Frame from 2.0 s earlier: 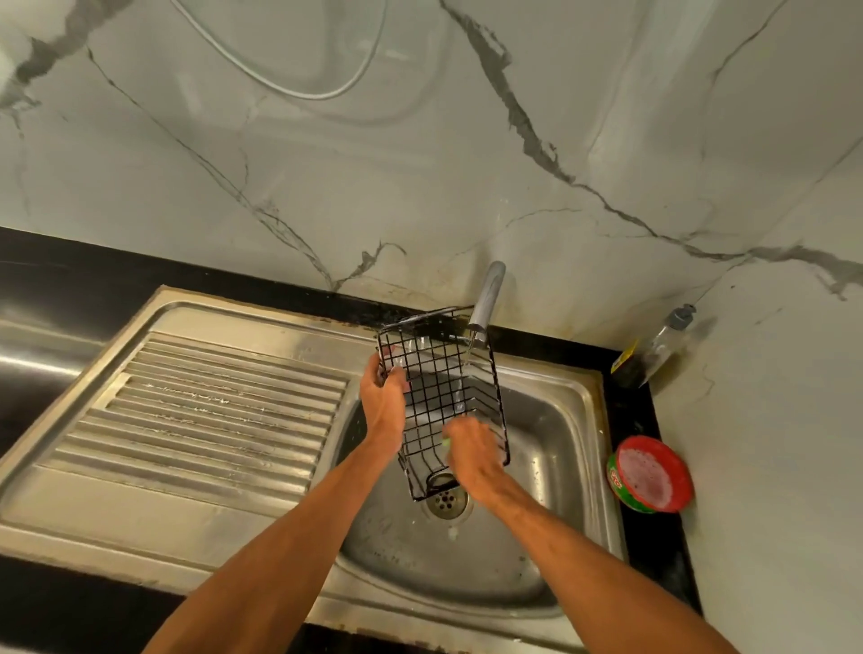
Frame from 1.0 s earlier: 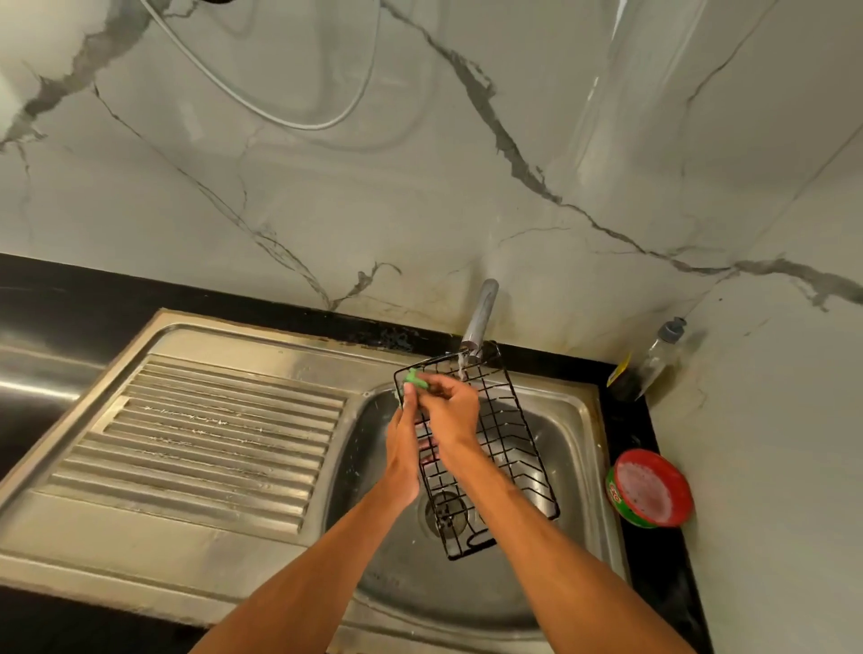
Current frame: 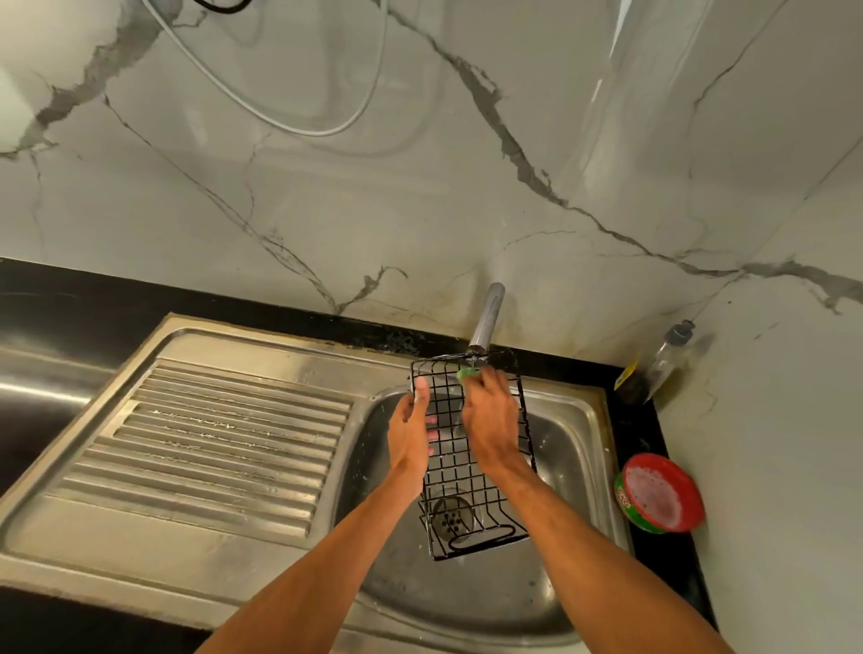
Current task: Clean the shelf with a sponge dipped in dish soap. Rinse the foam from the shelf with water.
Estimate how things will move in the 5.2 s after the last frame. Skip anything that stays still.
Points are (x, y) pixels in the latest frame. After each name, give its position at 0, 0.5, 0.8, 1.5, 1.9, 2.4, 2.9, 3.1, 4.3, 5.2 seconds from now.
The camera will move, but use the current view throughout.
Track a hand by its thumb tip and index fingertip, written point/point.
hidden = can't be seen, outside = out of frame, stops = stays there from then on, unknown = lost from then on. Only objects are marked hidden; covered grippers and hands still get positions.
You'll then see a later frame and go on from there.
black wire basket shelf: (469, 456) (440, 432) (434, 426) (434, 408) (430, 434) (483, 498) (508, 495) (500, 484) (465, 432) (449, 412)
green sponge: (468, 373) (432, 403) (432, 434) (446, 443) (454, 446) (514, 466) (661, 478) (653, 487) (647, 494) (647, 494)
left hand: (424, 378)/(425, 385) (393, 364)/(395, 383) (384, 363)/(389, 381) (370, 361)/(377, 375) (384, 379)/(387, 395) (457, 423)/(445, 433) (545, 479)/(487, 422) (544, 499)/(498, 424) (447, 350)/(448, 345) (450, 341)/(433, 376)
right hand: (472, 404)/(462, 380) (448, 428)/(430, 402) (448, 446)/(429, 433) (458, 442)/(444, 437) (463, 454)/(452, 441) (517, 473)/(514, 456) (662, 487)/(664, 471) (654, 492)/(663, 477) (469, 370)/(461, 386) (456, 346)/(463, 362)

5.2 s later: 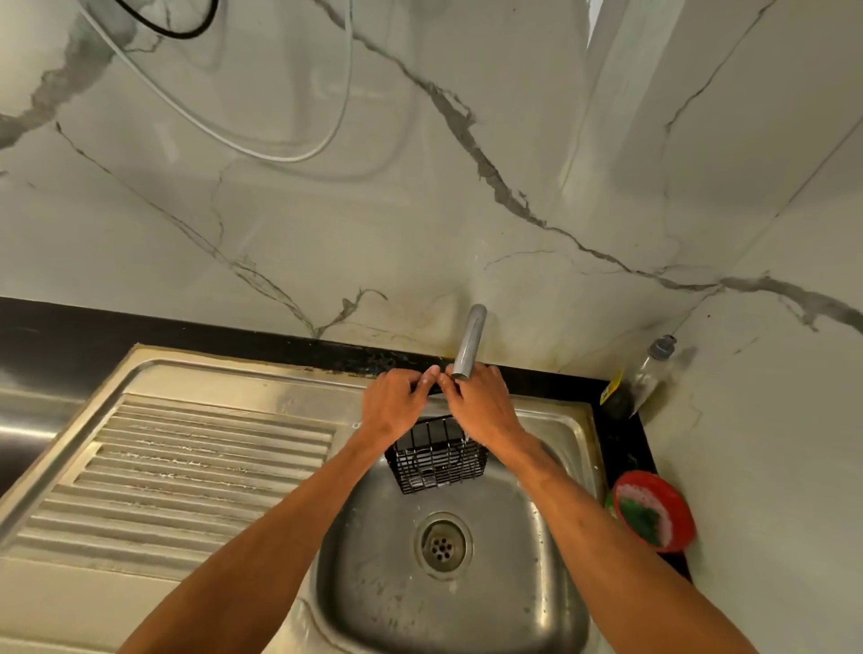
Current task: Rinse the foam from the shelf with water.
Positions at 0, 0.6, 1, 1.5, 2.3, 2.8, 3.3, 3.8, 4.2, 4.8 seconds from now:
black wire basket shelf: (436, 442) (449, 468) (450, 463) (455, 445) (435, 456) (428, 457) (439, 454) (444, 470) stops
left hand: (434, 367)/(418, 405) (441, 380)/(437, 408) (431, 384)/(428, 411) (424, 391)/(414, 406) (385, 418)/(369, 427) (369, 424)/(378, 438) (435, 370)/(435, 413) (439, 401)/(434, 427) (430, 400)/(427, 426) (396, 423)/(404, 438)
right hand: (440, 373)/(449, 389) (446, 374)/(438, 392) (452, 390)/(442, 407) (424, 407)/(423, 381) (489, 399)/(480, 395) (459, 387)/(451, 380) (444, 375)/(433, 380) (444, 434)/(444, 401) (437, 410)/(432, 381) (469, 395)/(457, 395)

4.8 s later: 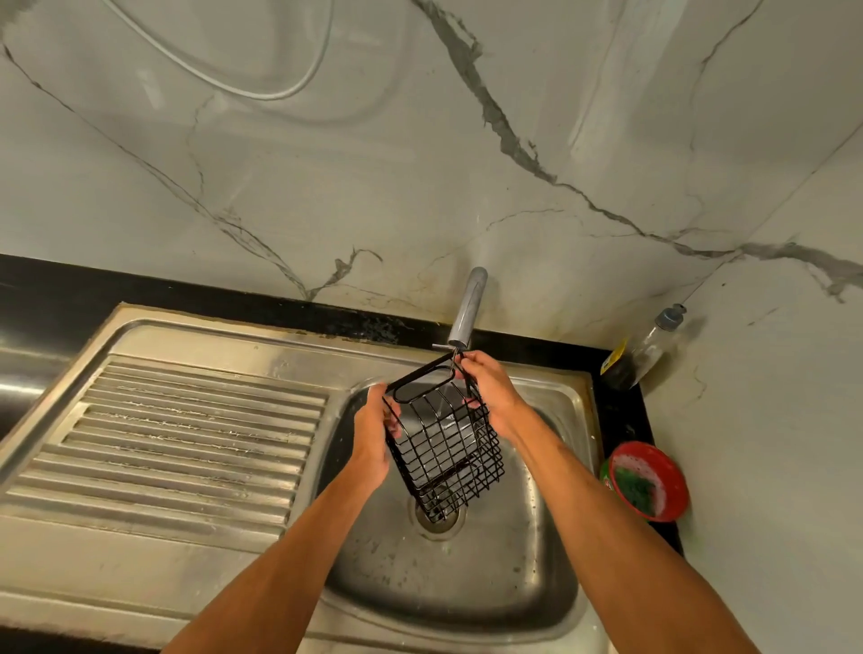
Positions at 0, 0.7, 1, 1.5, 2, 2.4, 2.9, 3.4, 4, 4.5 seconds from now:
black wire basket shelf: (444, 437) (450, 440) (462, 442) (478, 433) (460, 405) (440, 399) (447, 399) (436, 405) (439, 435) (435, 441)
left hand: (389, 389)/(396, 405) (430, 388)/(394, 370) (429, 392)/(414, 388) (429, 391)/(418, 390) (400, 395)/(384, 393) (386, 402)/(372, 398) (391, 402)/(379, 397) (381, 396)/(368, 385) (447, 407)/(372, 386) (428, 416)/(377, 375)
right hand: (465, 362)/(452, 362) (429, 350)/(430, 339) (433, 393)/(437, 355) (435, 388)/(440, 352) (411, 386)/(420, 349) (440, 361)/(460, 336) (450, 389)/(460, 352) (460, 345)/(469, 342) (488, 388)/(489, 407) (428, 386)/(436, 346)

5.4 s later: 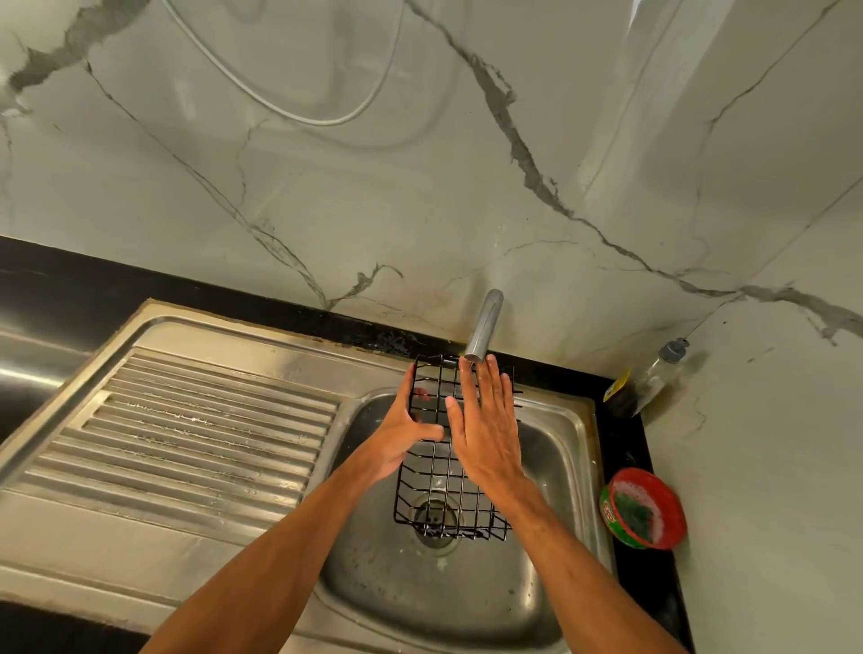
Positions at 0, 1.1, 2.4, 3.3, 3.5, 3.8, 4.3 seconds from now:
black wire basket shelf: (456, 452) (439, 465) (455, 424) (449, 436) (444, 434) (452, 434) (452, 425)
left hand: (450, 444)/(422, 367) (458, 421)/(458, 382) (421, 370)/(425, 415) (445, 389)/(430, 403) (440, 387)/(421, 395) (453, 383)/(434, 390) (436, 377)/(423, 401)
right hand: (452, 396)/(469, 360) (478, 380)/(483, 349) (488, 391)/(475, 403) (465, 385)/(461, 388) (450, 380)/(450, 397) (461, 372)/(456, 386) (433, 384)/(434, 361)

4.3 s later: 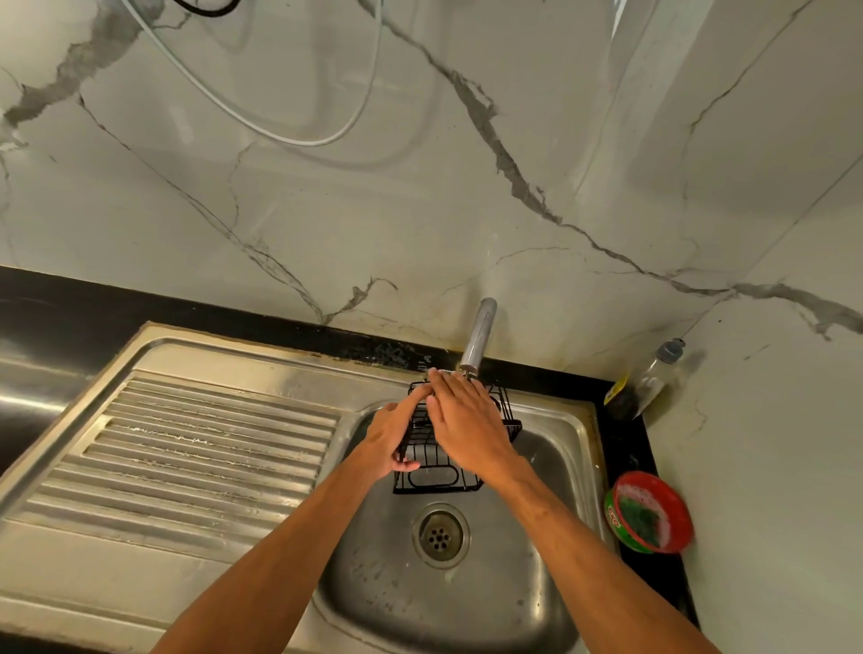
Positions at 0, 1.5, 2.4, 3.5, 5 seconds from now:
black wire basket shelf: (452, 437) (432, 442) (441, 446) (447, 454) (469, 431)
left hand: (433, 389)/(422, 413) (419, 405)/(416, 420) (406, 432)/(409, 440) (444, 415)/(432, 357) (430, 414)/(461, 366)
right hand: (430, 396)/(431, 373) (461, 382)/(460, 372) (467, 388)/(456, 374) (467, 418)/(453, 382) (461, 372)/(458, 359)

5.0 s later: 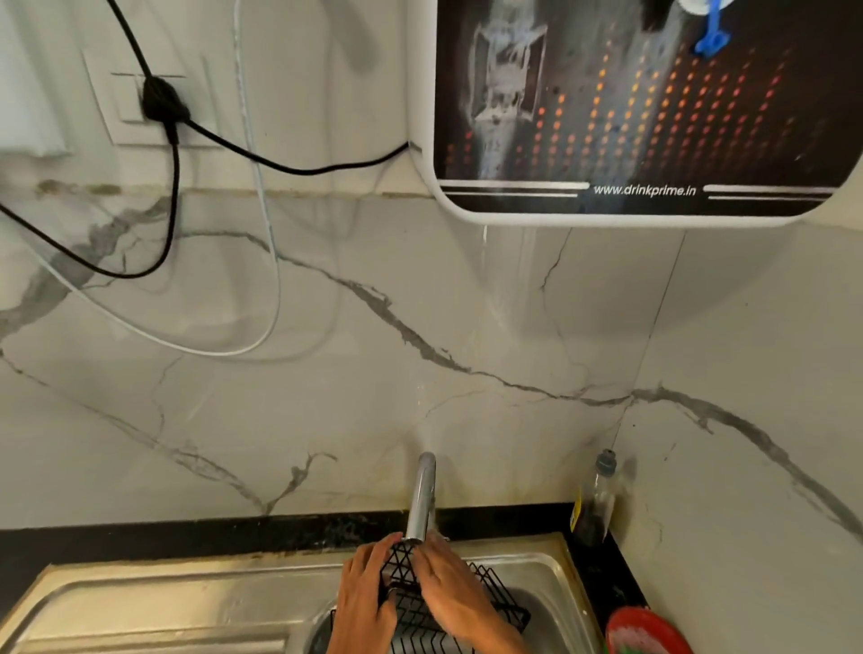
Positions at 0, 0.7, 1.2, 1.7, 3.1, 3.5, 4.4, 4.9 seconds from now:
black wire basket shelf: (431, 614) (436, 629) (433, 616) (431, 641) (415, 636) (388, 639) outside outside
left hand: (387, 602)/(409, 535) (387, 600)/(404, 543) (385, 595)/(398, 537) (383, 616)/(391, 555) (352, 626)/(371, 574) (329, 622)/(343, 583) outside/(325, 624) outside/(383, 604)
right hand: (409, 543)/(407, 525) (409, 548)/(397, 541) (413, 546)/(401, 530) (416, 567)/(412, 541) (417, 584)/(407, 552) (424, 565)/(421, 542) (461, 570)/(472, 548) (428, 573)/(429, 579)

